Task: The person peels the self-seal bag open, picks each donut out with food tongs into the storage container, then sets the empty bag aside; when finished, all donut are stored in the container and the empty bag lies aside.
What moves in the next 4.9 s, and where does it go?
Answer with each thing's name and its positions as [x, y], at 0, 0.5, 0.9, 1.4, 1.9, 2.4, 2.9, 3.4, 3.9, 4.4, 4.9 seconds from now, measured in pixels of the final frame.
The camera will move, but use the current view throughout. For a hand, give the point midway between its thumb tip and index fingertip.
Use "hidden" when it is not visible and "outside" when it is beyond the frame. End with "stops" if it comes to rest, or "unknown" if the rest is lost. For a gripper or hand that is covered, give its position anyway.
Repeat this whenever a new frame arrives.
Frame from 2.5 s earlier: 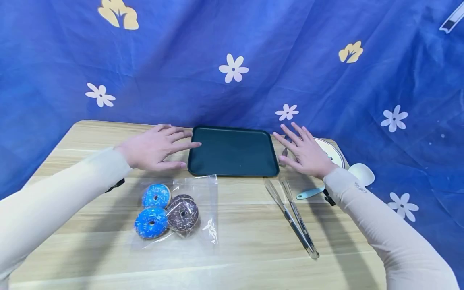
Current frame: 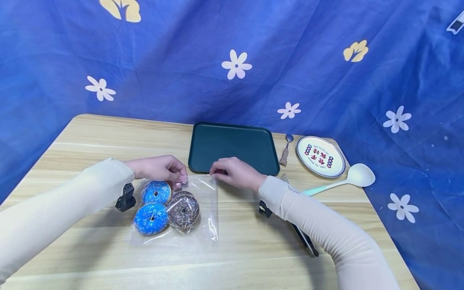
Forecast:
left hand: [170, 183] [171, 184] [174, 183] [185, 180] [185, 179] [187, 180] [187, 180] [188, 179] [188, 178] [189, 180] [187, 184]

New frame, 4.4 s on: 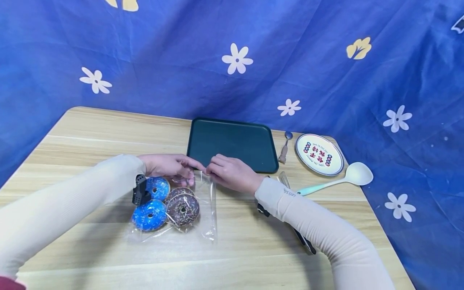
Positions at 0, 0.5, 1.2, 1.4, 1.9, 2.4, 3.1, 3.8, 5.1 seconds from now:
left hand: [187, 177] [185, 181] [183, 179] [181, 179] stops
right hand: [195, 174] [197, 174] [205, 175] [205, 175] [200, 176] [200, 173] [208, 178] [199, 186] [204, 192]

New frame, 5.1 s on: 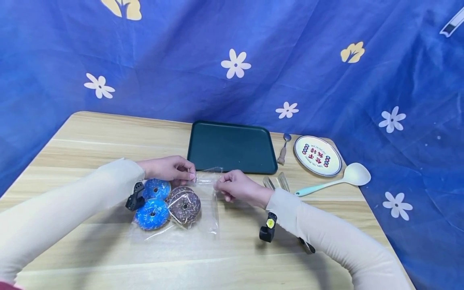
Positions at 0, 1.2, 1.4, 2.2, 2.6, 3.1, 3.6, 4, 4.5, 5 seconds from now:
left hand: [180, 181] [179, 182] [178, 187] [176, 190] [177, 191] stops
right hand: [205, 192] [206, 194] [204, 195] [213, 198] [210, 198] [207, 206] [215, 209] [215, 208] [210, 217] [220, 222]

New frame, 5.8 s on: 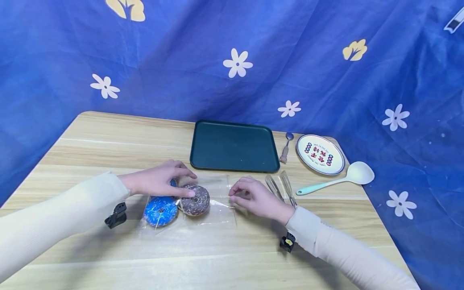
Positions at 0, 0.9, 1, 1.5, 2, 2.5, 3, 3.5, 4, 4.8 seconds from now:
metal food tongs: [284, 194] [284, 194] [284, 194] [284, 194] [284, 194] [284, 194] [284, 194] [284, 194] [295, 213] [298, 209]
left hand: [181, 186] [165, 193] [165, 194] [164, 191] [165, 185] [164, 180] [165, 181] [167, 180] stops
right hand: [219, 200] [210, 201] [210, 201] [210, 201] [211, 198] [211, 196] [212, 194] [235, 182] [274, 190] [281, 208]

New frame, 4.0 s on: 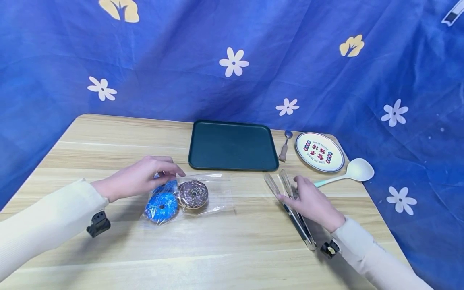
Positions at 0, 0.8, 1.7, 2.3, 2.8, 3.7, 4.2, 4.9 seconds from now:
metal food tongs: [291, 211] [295, 207] [264, 192] [240, 193] [237, 191] [272, 184] [271, 159] [235, 140]
chocolate sprinkled donut: [193, 193] [193, 193] [193, 193] [193, 193] [194, 192] [231, 181] [235, 147] [210, 127]
right hand: [273, 189] [280, 207] [248, 195] [231, 196] [229, 194] [263, 187] [260, 163] [227, 143]

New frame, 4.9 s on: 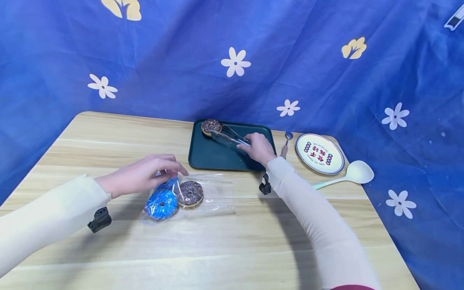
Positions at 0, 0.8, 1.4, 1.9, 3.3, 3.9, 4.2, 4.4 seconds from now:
metal food tongs: [236, 140] [237, 141] [249, 154] [272, 174] [236, 193] [233, 193] [237, 192] [242, 191]
right hand: [228, 143] [231, 144] [241, 158] [262, 180] [230, 197] [228, 197] [231, 196] [236, 196]

